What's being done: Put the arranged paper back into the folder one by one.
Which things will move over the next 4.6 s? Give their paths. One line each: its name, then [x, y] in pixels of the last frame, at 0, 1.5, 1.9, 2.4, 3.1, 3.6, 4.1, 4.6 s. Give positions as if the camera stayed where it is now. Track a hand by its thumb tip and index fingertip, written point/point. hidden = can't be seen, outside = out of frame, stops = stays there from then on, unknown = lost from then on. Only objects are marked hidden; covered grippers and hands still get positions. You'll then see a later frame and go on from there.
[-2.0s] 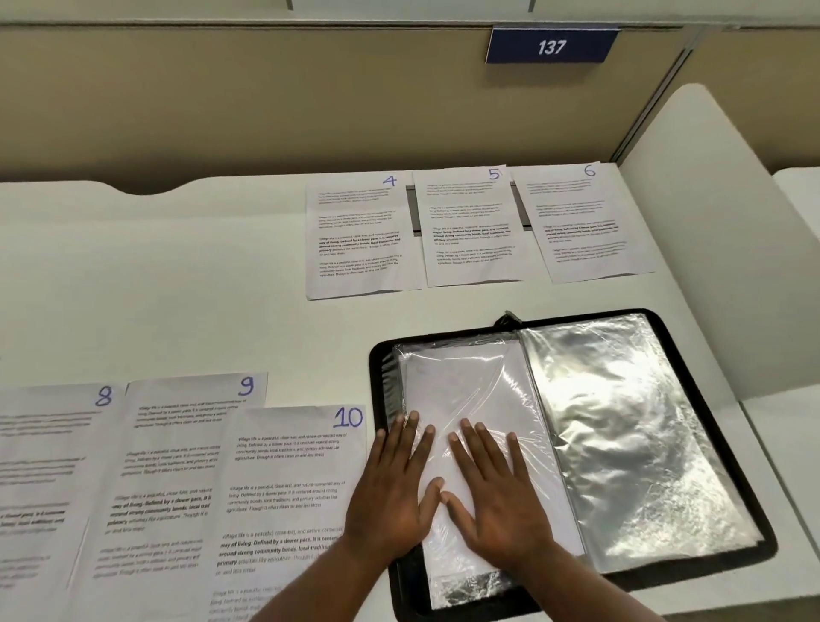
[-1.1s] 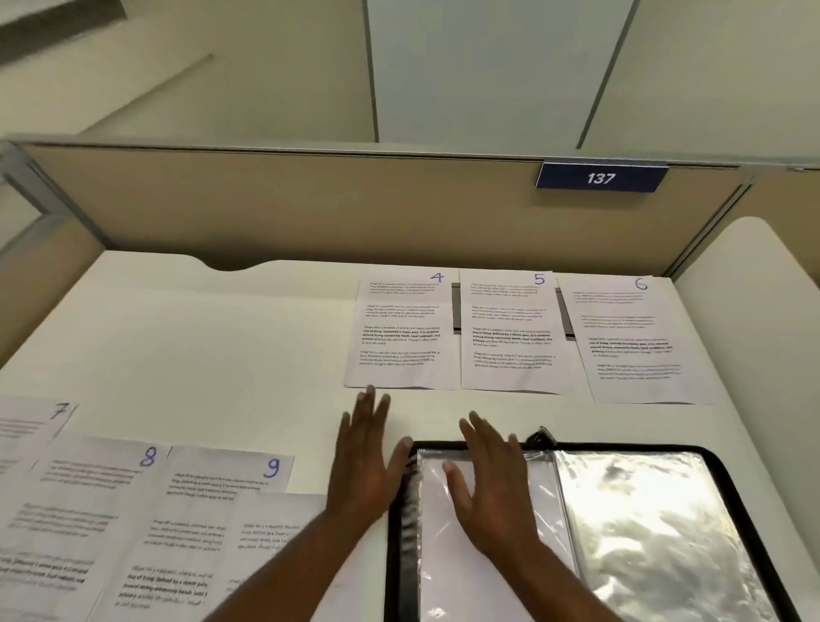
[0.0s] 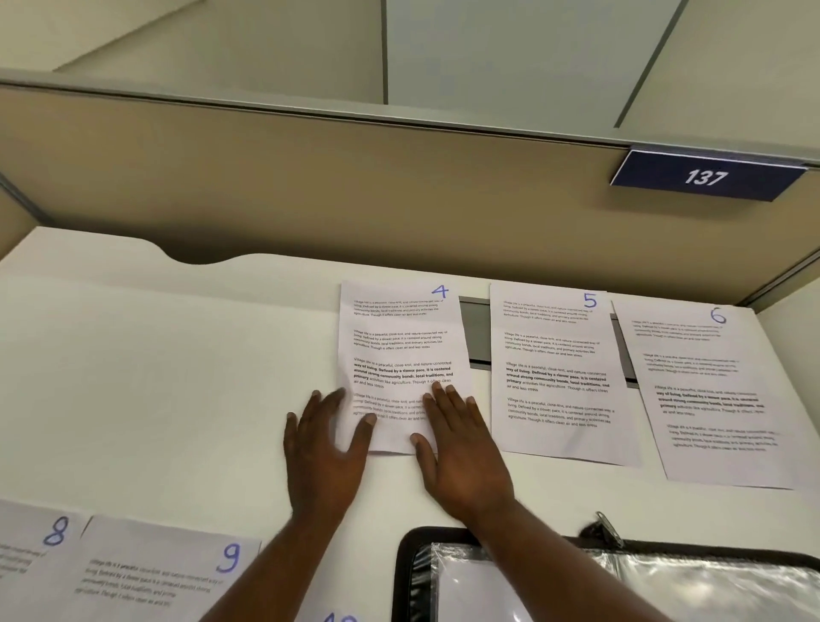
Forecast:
printed sheet numbered 4: [402, 365] [403, 535] outside outside outside outside outside outside
left hand: [368, 415]/[342, 393] outside/[332, 608] outside outside outside outside outside outside
right hand: [419, 433]/[431, 394] [517, 595]/[517, 561] outside outside outside outside outside outside

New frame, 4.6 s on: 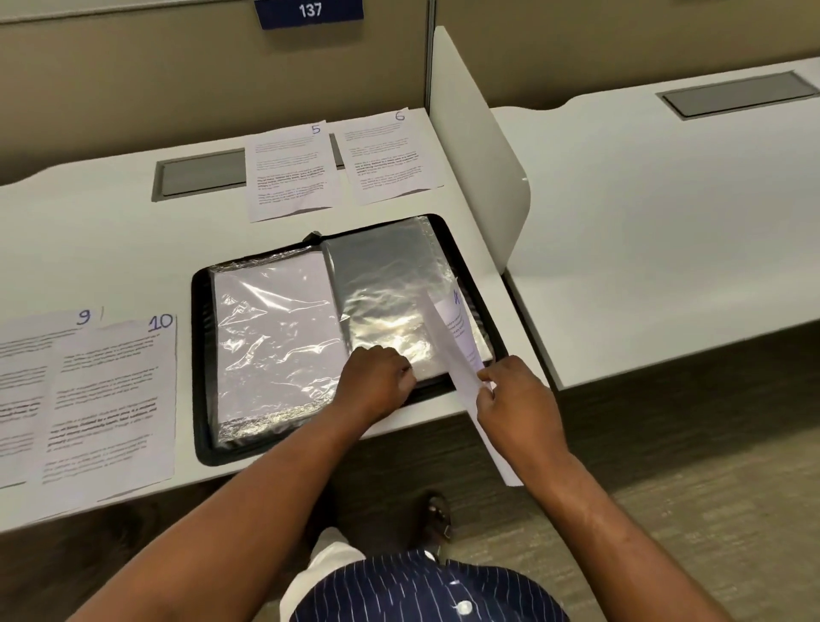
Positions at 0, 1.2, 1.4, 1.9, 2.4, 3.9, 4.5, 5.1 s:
printed sheet numbered 4: [471, 382] [443, 415] [437, 415] [432, 397] [420, 416] [423, 382] [425, 388] [425, 389]
left hand: [409, 368]/[403, 375] [396, 359]/[394, 360] [391, 362]/[392, 361] [386, 371]/[387, 366] [399, 381]/[400, 373] [412, 376]/[410, 372] [416, 378]/[415, 379] [409, 380]/[408, 379]
right hand: [484, 386]/[482, 371] [463, 465]/[456, 442] [447, 464]/[443, 446] [433, 422]/[432, 400] [473, 391]/[476, 373] [453, 456]/[453, 454] [449, 468]/[447, 463] [436, 477]/[439, 473]

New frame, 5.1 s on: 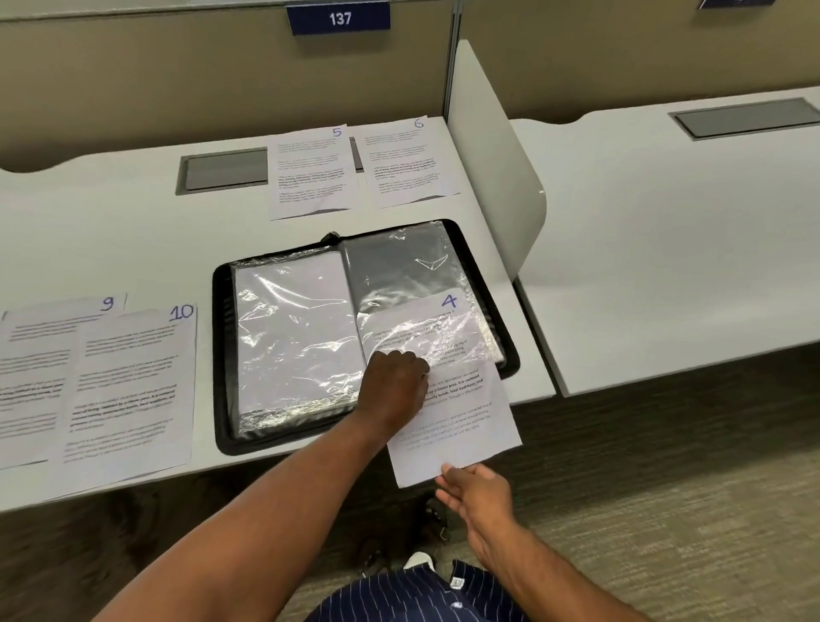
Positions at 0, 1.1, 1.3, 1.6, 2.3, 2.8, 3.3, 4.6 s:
printed sheet numbered 4: [436, 387] [413, 315] [410, 305] [405, 292] [407, 299] [371, 269] [398, 294] [314, 333]
clear plastic folder sleeve: [418, 300] [419, 305] [418, 303] [409, 294] [412, 302] [373, 273] [401, 298] [318, 340]
left hand: [421, 378]/[420, 376] [423, 372]/[424, 374] [421, 371]/[423, 377] [417, 373]/[418, 374] [412, 348]/[406, 348] [319, 301]/[316, 316] [299, 294]/[293, 315] [262, 364]/[234, 325]
right hand: [444, 472]/[446, 469] [434, 385]/[442, 381] [430, 367]/[434, 362] [431, 354]/[429, 350] [449, 336]/[453, 334] [344, 328]/[339, 314] [368, 291]/[381, 281] [281, 368]/[291, 329]

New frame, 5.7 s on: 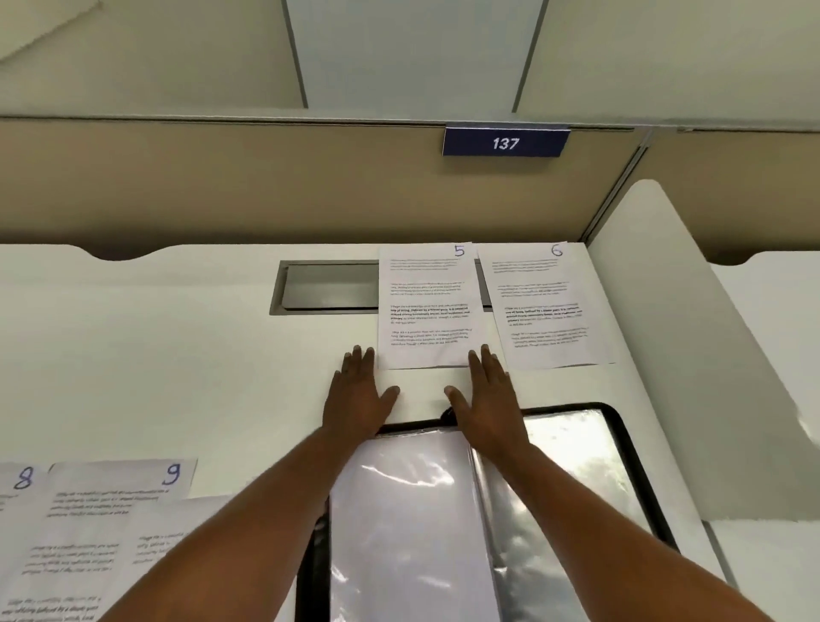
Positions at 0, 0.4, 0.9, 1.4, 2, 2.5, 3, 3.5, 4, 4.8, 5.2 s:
printed sheet numbered 5: [429, 305] [429, 305] [430, 303] [427, 302] [418, 315] [439, 439] [501, 588] outside outside outside outside
left hand: [394, 384]/[364, 347] [403, 319]/[365, 305] [393, 310]/[376, 306] [389, 310]/[388, 311] [384, 344]/[378, 335] [385, 466]/[389, 476] [445, 605]/outside outside outside outside outside
right hand: [452, 386]/[474, 351] [457, 354]/[474, 328] [455, 355]/[471, 327] [466, 341]/[471, 325] [475, 346]/[467, 334] [514, 446]/[508, 433] [584, 596]/[577, 590] outside outside outside outside

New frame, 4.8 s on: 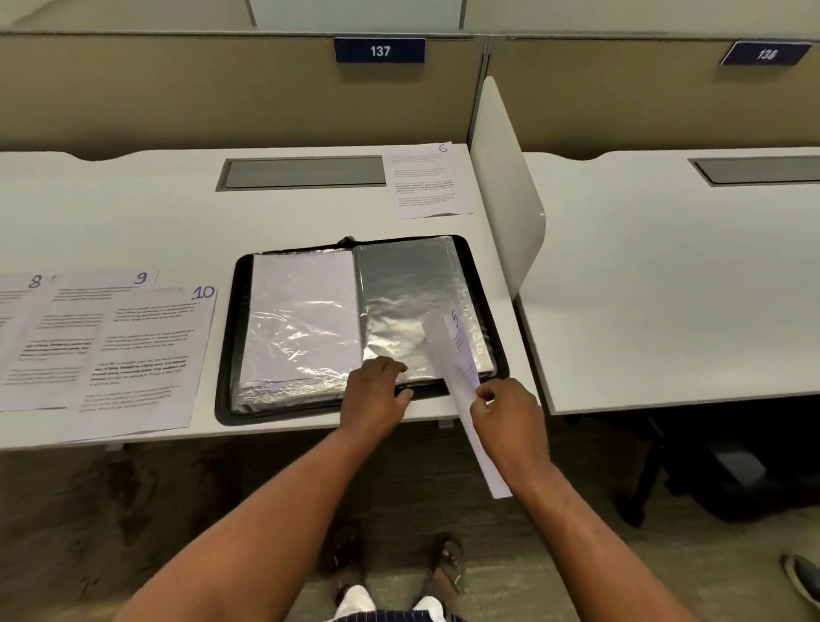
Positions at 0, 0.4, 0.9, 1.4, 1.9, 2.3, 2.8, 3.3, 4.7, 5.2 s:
printed sheet numbered 5: [466, 398] [475, 411] [478, 419] [423, 384] [430, 400] [429, 422] [430, 430] [431, 422] [431, 399] [424, 388]
left hand: [411, 390]/[403, 368] [411, 378]/[405, 383] [404, 366]/[407, 359] [390, 358]/[398, 350] [391, 357]/[393, 349] [394, 364]/[400, 354] [402, 375]/[411, 365] [398, 380]/[407, 371] [398, 376]/[407, 365] [399, 382]/[409, 370]
right hand: [479, 397]/[476, 397] [489, 417]/[488, 408] [489, 428]/[492, 417] [448, 435]/[449, 420] [441, 435]/[438, 427] [431, 403]/[433, 389] [484, 417]/[475, 415] [487, 439]/[489, 431] [440, 479]/[441, 476] [427, 462]/[431, 453]

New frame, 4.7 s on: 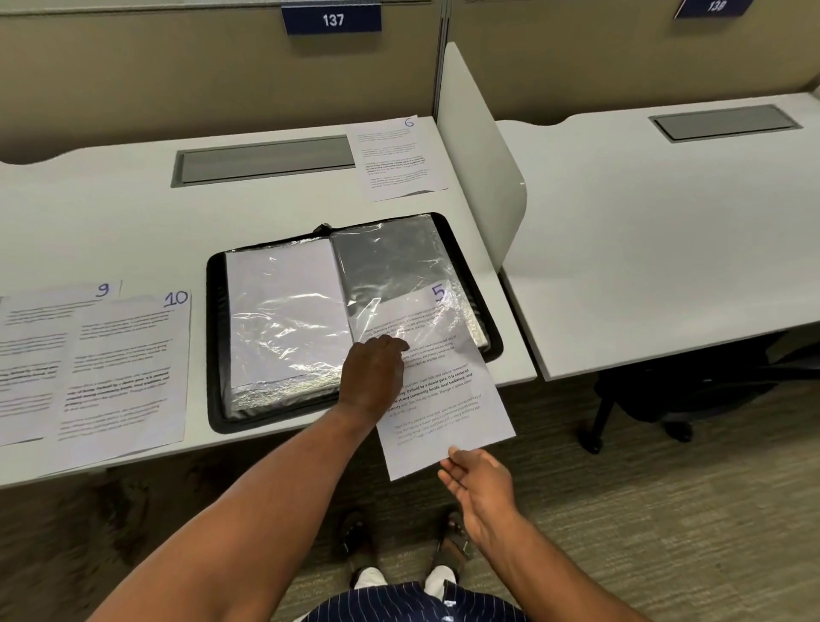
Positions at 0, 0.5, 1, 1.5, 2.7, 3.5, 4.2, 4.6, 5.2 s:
printed sheet numbered 5: [430, 380] [423, 369] [420, 356] [408, 320] [404, 286] [387, 265] [290, 306] [276, 310] [276, 310]
clear plastic folder sleeve: [406, 290] [407, 290] [408, 290] [410, 294] [408, 290] [387, 269] [290, 314] [277, 317] [277, 317]
left hand: [394, 360]/[403, 349] [396, 367]/[406, 354] [401, 363]/[407, 353] [396, 361]/[403, 346] [405, 358]/[405, 355] [396, 265]/[379, 286] [248, 325]/[232, 321] [271, 331]/[247, 295] [276, 298]/[256, 266]
right hand: [449, 456]/[450, 453] [434, 441]/[436, 432] [442, 427]/[447, 424] [435, 373]/[436, 372] [430, 337]/[439, 339] [394, 322]/[395, 308] [310, 325]/[327, 295] [291, 335]/[307, 298] [294, 308]/[315, 274]

